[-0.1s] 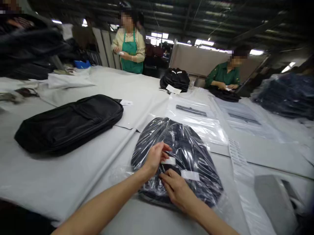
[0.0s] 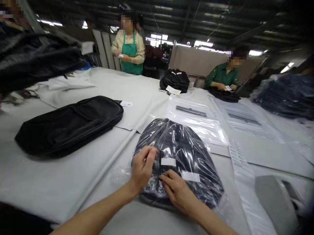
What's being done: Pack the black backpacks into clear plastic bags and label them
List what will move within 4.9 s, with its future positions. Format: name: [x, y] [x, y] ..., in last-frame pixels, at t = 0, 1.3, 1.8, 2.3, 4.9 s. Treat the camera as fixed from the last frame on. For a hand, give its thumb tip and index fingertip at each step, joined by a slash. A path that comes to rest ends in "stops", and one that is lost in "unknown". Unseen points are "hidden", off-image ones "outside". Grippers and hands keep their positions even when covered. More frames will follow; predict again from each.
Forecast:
black backpack in clear plastic bag: [177, 163] [175, 166] [175, 166] [175, 166] [152, 180]
piece of clear tape: hidden outside [289, 227] [219, 200] hidden
right hand: [165, 183]/[159, 184] outside unknown

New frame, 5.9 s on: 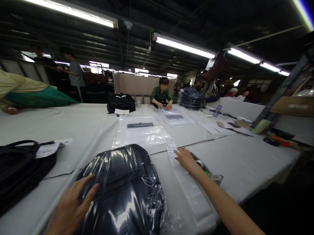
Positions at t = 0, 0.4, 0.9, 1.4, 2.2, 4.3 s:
black backpack in clear plastic bag: [120, 193] [116, 184] stops
small white barcode label: hidden hidden hidden [137, 152] [116, 167] [115, 169]
left hand: [105, 180]/[103, 172] [163, 159]/[165, 145] [168, 160]/[173, 154] [128, 180]/[129, 166] [131, 202]/[129, 181] [82, 159]/[72, 166]
right hand: [177, 159]/[174, 154] [173, 156]/[174, 156] [176, 147]/[176, 148] [139, 151]/[141, 153] [117, 166]/[118, 168] [157, 157]/[159, 161]

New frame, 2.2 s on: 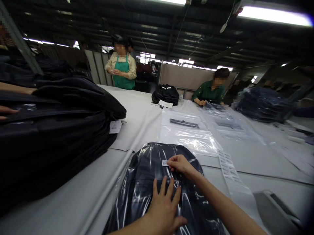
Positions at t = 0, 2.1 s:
black backpack in clear plastic bag: [162, 193] [164, 180]
left hand: [190, 223]/[181, 188] [138, 142]/[130, 145]
right hand: [167, 162]/[168, 166] [215, 174]/[213, 177]

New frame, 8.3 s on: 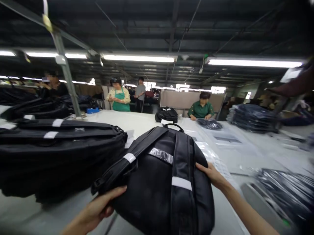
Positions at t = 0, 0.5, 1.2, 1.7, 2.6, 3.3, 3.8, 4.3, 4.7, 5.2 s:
black backpack with white strap bands: [159, 176] [177, 196] [179, 196] [179, 201] [186, 202] [183, 204] [181, 198] [177, 168] [179, 167] [179, 163]
left hand: [125, 188]/[121, 194] [148, 218]/[147, 222] outside outside/[170, 230] [175, 190]/[173, 195] [165, 221]/[161, 192] outside [160, 157]/[161, 156] [171, 154]/[171, 155] [172, 162]/[181, 157]
right hand: [196, 163]/[193, 161] outside/[221, 221] [225, 234]/[219, 232] outside [211, 209]/[207, 198] [214, 223]/[217, 207] outside/[195, 228] unknown

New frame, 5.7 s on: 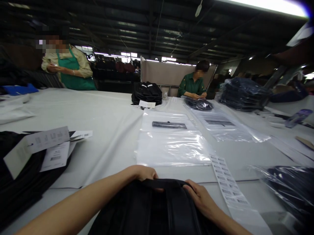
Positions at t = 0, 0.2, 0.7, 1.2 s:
left hand: [159, 192]/[156, 193] [150, 180]/[144, 188] [141, 175]/[136, 181] [142, 171]/[134, 180]
right hand: [185, 186]/[184, 191] [186, 182]/[185, 188] [183, 174]/[184, 186] [183, 175]/[185, 183]

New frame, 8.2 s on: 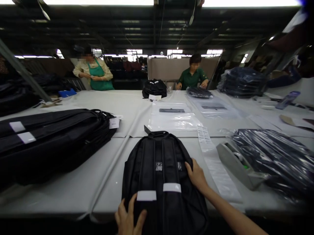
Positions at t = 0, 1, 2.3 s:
black backpack with white strap bands: [162, 183] [158, 158] [155, 150]
right hand: [186, 163]/[187, 158] [183, 178]/[181, 178] [231, 117]/[232, 114]

